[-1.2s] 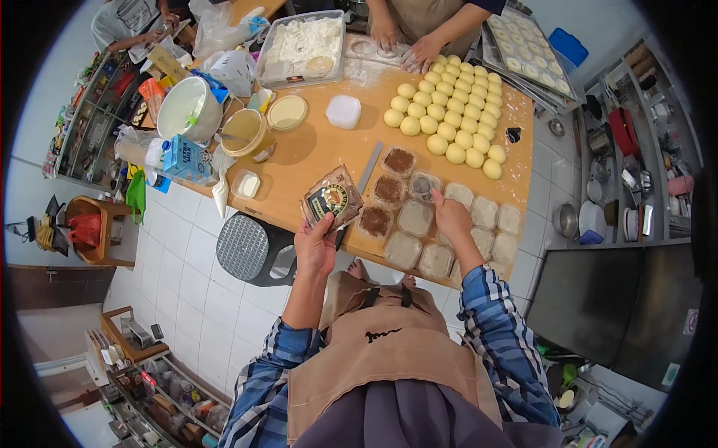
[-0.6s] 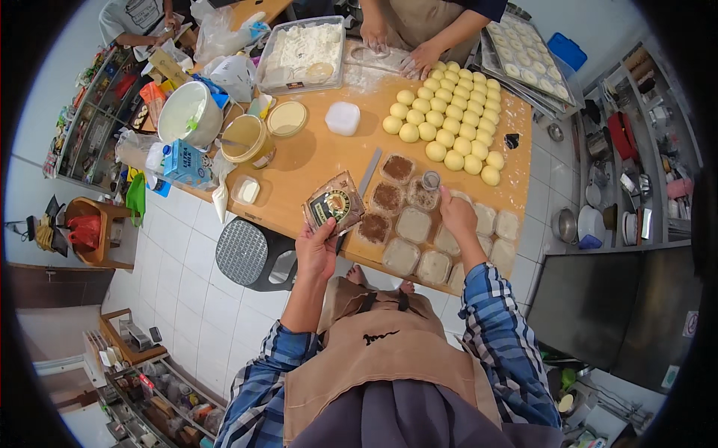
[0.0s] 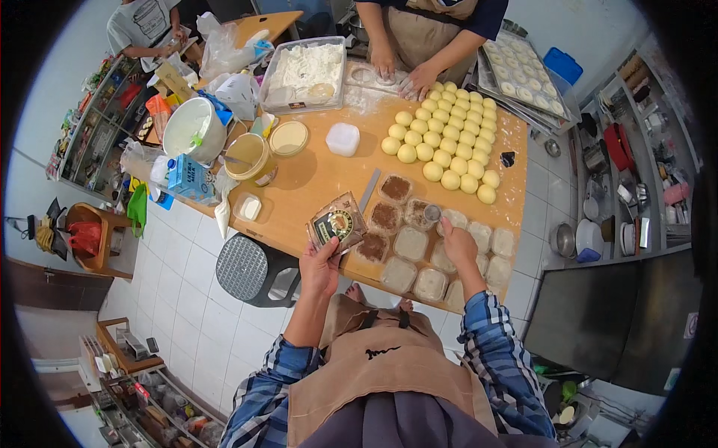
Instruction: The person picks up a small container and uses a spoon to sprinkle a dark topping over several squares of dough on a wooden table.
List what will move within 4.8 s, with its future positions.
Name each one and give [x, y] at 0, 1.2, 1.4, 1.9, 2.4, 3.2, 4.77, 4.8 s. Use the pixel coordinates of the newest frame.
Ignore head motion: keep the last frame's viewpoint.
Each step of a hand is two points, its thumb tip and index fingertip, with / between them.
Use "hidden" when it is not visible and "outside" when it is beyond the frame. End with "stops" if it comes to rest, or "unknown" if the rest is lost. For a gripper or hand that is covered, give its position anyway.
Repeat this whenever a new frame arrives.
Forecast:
small metal sieve spoon: [432, 213] [420, 205] [417, 209] [421, 213] [430, 217] [436, 204] [428, 205] [426, 206]
right hand: [446, 218]/[450, 240] [433, 211]/[439, 233] [431, 215]/[437, 238] [435, 221]/[440, 241] [443, 224]/[447, 246] [447, 212]/[450, 235] [442, 212]/[445, 233] [441, 212]/[445, 234]

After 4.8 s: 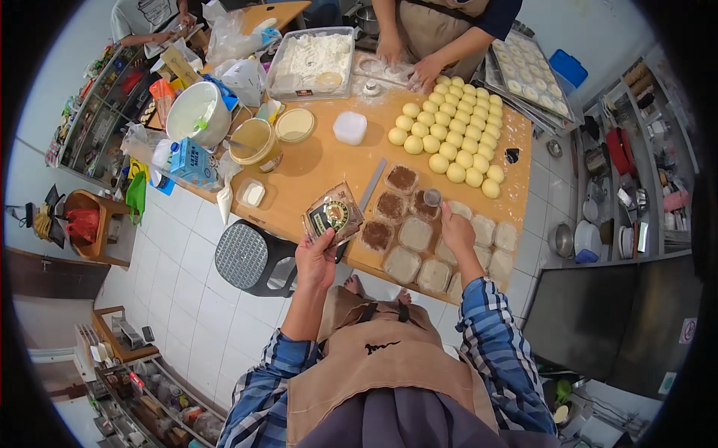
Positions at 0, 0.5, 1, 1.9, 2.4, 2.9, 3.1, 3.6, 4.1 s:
brown cocoa powder packet: [334, 214] [337, 215] [339, 213] [379, 209] [365, 213] [358, 215] [355, 215] [354, 216] [350, 217]
small metal sieve spoon: [432, 197] [423, 200] [434, 206] [424, 226] [422, 224] [421, 224] [425, 224] [426, 237] [416, 238]
left hand: [330, 230]/[324, 219] [333, 231]/[327, 218] [336, 230]/[329, 217] [376, 223]/[369, 212] [363, 226]/[355, 216] [355, 228]/[348, 218] [353, 228]/[347, 218] [351, 230]/[344, 219] [348, 230]/[341, 219]
right hand: [446, 204]/[449, 226] [438, 208]/[442, 229] [448, 214]/[450, 236] [439, 235]/[438, 255] [436, 231]/[432, 254] [436, 232]/[437, 254] [440, 233]/[440, 255] [442, 243]/[444, 263] [431, 246]/[435, 265]

